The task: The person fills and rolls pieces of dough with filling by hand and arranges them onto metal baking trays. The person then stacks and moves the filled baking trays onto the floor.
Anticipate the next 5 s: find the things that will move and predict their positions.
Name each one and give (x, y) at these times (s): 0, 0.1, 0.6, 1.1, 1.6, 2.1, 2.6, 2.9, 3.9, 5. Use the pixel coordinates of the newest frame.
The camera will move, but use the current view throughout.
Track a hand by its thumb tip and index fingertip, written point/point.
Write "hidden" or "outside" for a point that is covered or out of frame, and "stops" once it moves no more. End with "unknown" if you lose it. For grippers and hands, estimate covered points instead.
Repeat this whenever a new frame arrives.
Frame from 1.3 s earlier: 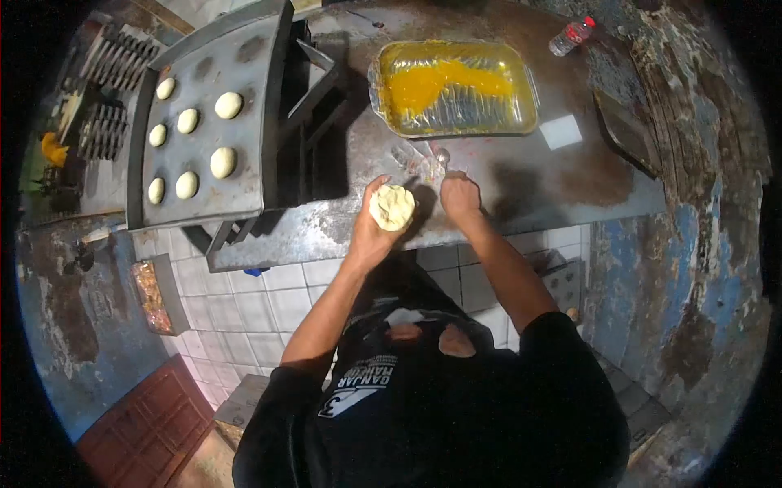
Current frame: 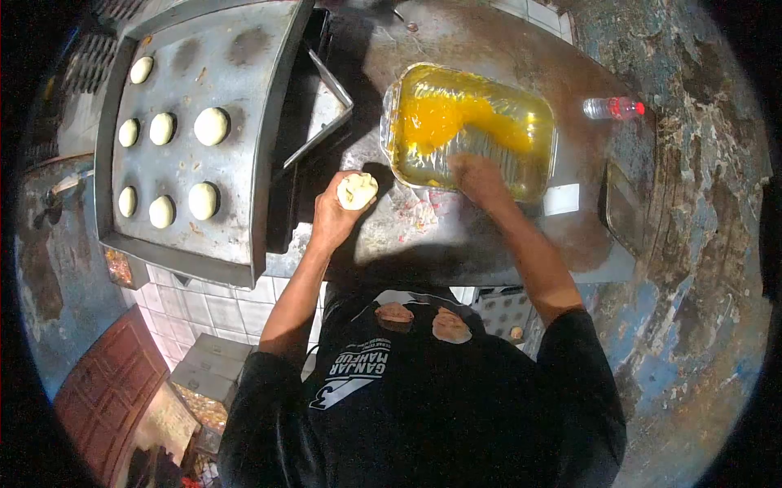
hand-filled dough ball: (357, 190) (357, 186) (422, 186) (436, 269) (454, 303) (397, 328) (301, 296) (220, 230) (182, 57) (182, 57)
metal spoon: (437, 161) (432, 165) (435, 212) (428, 219) (428, 219) (428, 219) (428, 219) (428, 219) (428, 219) hidden
left hand: (374, 199)/(360, 173) (375, 195)/(363, 171) (417, 202)/(407, 186) (463, 320)/(459, 296) (492, 380)/(495, 358) (439, 410)/(435, 388) (259, 426)/(264, 374) (128, 317)/(131, 283) (128, 295)/(103, 269) (203, 247)/(166, 217)
right hand: (457, 163)/(458, 162) (454, 169)/(453, 170) (449, 253)/(447, 241) (459, 323)/(464, 302) (494, 368)/(515, 338) (445, 403)/(451, 382) (280, 414)/(275, 392) (139, 315)/(136, 295) (90, 68)/(122, 35) (476, 179)/(476, 149)

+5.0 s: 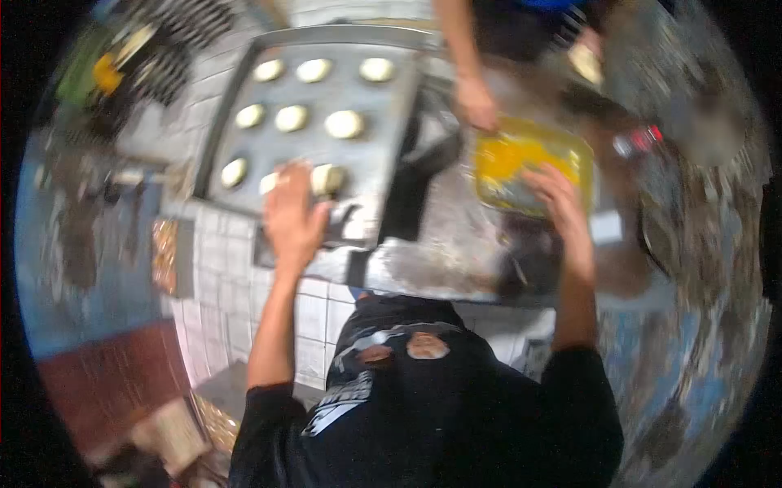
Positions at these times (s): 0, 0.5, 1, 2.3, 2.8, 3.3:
hand-filled dough ball: (313, 70) (313, 70) (306, 75) (217, 182) (245, 172) (242, 171)
metal baking tray with dough balls: (308, 128) (308, 128) (296, 135) (221, 200) (250, 189) (242, 187)
left hand: (329, 204)/(306, 166) (212, 267)/(199, 245) (219, 229)/(222, 221) (227, 231)/(226, 232) (255, 214)/(256, 220) (250, 230)/(253, 228)
right hand: (543, 178)/(539, 163) (311, 154)/(293, 129) (346, 230)/(372, 191) (242, 227)/(247, 215) stops

